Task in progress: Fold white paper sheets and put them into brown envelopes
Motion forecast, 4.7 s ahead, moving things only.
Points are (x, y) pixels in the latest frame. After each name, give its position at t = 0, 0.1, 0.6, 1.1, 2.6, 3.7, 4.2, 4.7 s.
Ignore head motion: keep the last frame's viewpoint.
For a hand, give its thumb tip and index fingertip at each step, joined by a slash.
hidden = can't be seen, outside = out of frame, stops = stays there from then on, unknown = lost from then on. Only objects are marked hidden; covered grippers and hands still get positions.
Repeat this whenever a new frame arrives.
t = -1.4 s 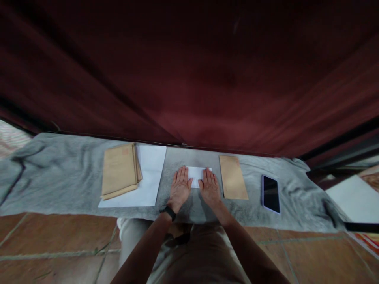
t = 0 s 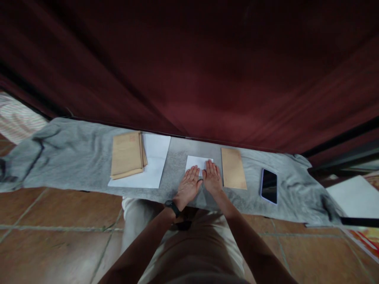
left hand: (200, 180)/(199, 169) (200, 182)/(199, 170) (196, 184)/(198, 171) (197, 186)/(193, 171) (194, 168)/(193, 159) (190, 167)/(189, 160) (188, 161)/(188, 158) (188, 165)/(188, 167)
right hand: (205, 172)/(207, 162) (204, 171)/(205, 162) (197, 170)/(197, 162) (202, 172)/(205, 162) (198, 169)/(199, 160) (207, 172)/(211, 163) (210, 169)/(204, 165) (208, 161)/(204, 158)

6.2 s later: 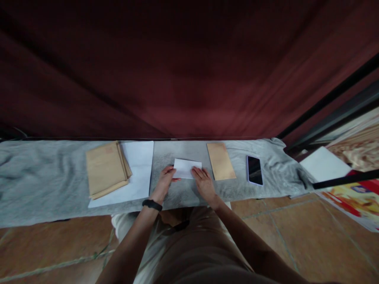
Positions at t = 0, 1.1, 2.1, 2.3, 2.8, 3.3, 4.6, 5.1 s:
right hand: (197, 180)/(190, 171) (201, 161)/(200, 155) (192, 172)/(193, 162) (192, 173)/(192, 163) (195, 173)/(197, 162) (196, 173)/(199, 163) (192, 170)/(197, 160) (192, 170)/(197, 160)

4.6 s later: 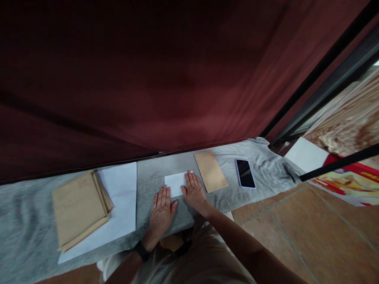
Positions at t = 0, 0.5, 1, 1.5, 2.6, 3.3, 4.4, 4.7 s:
left hand: (175, 203)/(169, 190) (178, 200)/(176, 186) (177, 196)/(176, 187) (178, 189)/(173, 179) (171, 194)/(165, 184) (169, 195)/(165, 185) stops
right hand: (183, 187)/(186, 175) (183, 187)/(186, 175) (181, 189)/(182, 177) (184, 189)/(184, 177) (187, 197)/(185, 185) (194, 201)/(192, 188) (198, 222)/(186, 213) (200, 220)/(186, 213)

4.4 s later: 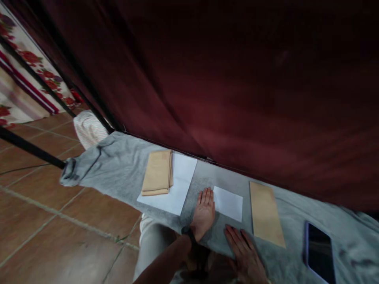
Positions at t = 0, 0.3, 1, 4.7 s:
right hand: (233, 253)/(226, 234) (235, 253)/(225, 233) (234, 252)/(225, 234) (231, 211)/(232, 197)

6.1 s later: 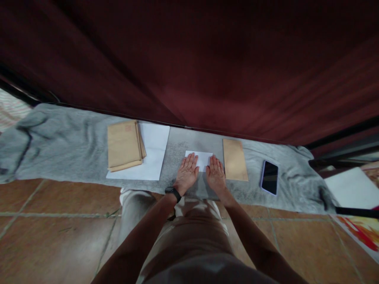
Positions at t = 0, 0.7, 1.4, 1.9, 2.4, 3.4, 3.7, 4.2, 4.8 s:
folded white paper sheet: (198, 162) (199, 162) (198, 163) (199, 162) (198, 162) (198, 162) (199, 161) (196, 153) (202, 161)
left hand: (197, 168)/(197, 157) (194, 169)/(193, 158) (200, 178)/(202, 167) (201, 183)/(200, 170) (201, 184)/(200, 175) (192, 180)/(189, 165) (193, 179)/(189, 164) (191, 155)/(193, 154) (188, 164)/(188, 158)
right hand: (208, 168)/(211, 158) (204, 169)/(207, 158) (204, 168)/(206, 158) (200, 169)/(199, 159) (199, 167)/(200, 157) (211, 162)/(213, 155) (211, 161)/(209, 162) (211, 158)/(209, 155) (213, 165)/(214, 158)

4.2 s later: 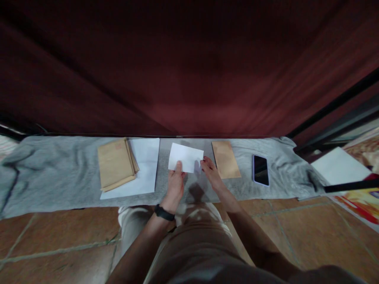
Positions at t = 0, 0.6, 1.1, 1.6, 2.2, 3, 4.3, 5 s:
folded white paper sheet: (186, 159) (194, 166) stops
left hand: (181, 161)/(183, 160) (181, 171)/(181, 165) (181, 171)/(181, 166) (181, 172)/(182, 166) (179, 172)/(183, 166) (191, 174)/(186, 163) (191, 179)/(190, 169) (195, 173)/(191, 162)
right hand: (201, 161)/(199, 159) (205, 168)/(205, 161) (193, 169)/(192, 162) (194, 171)/(193, 162) (194, 171)/(193, 162) (198, 175)/(195, 167) (195, 176)/(189, 167) (197, 174)/(196, 163)

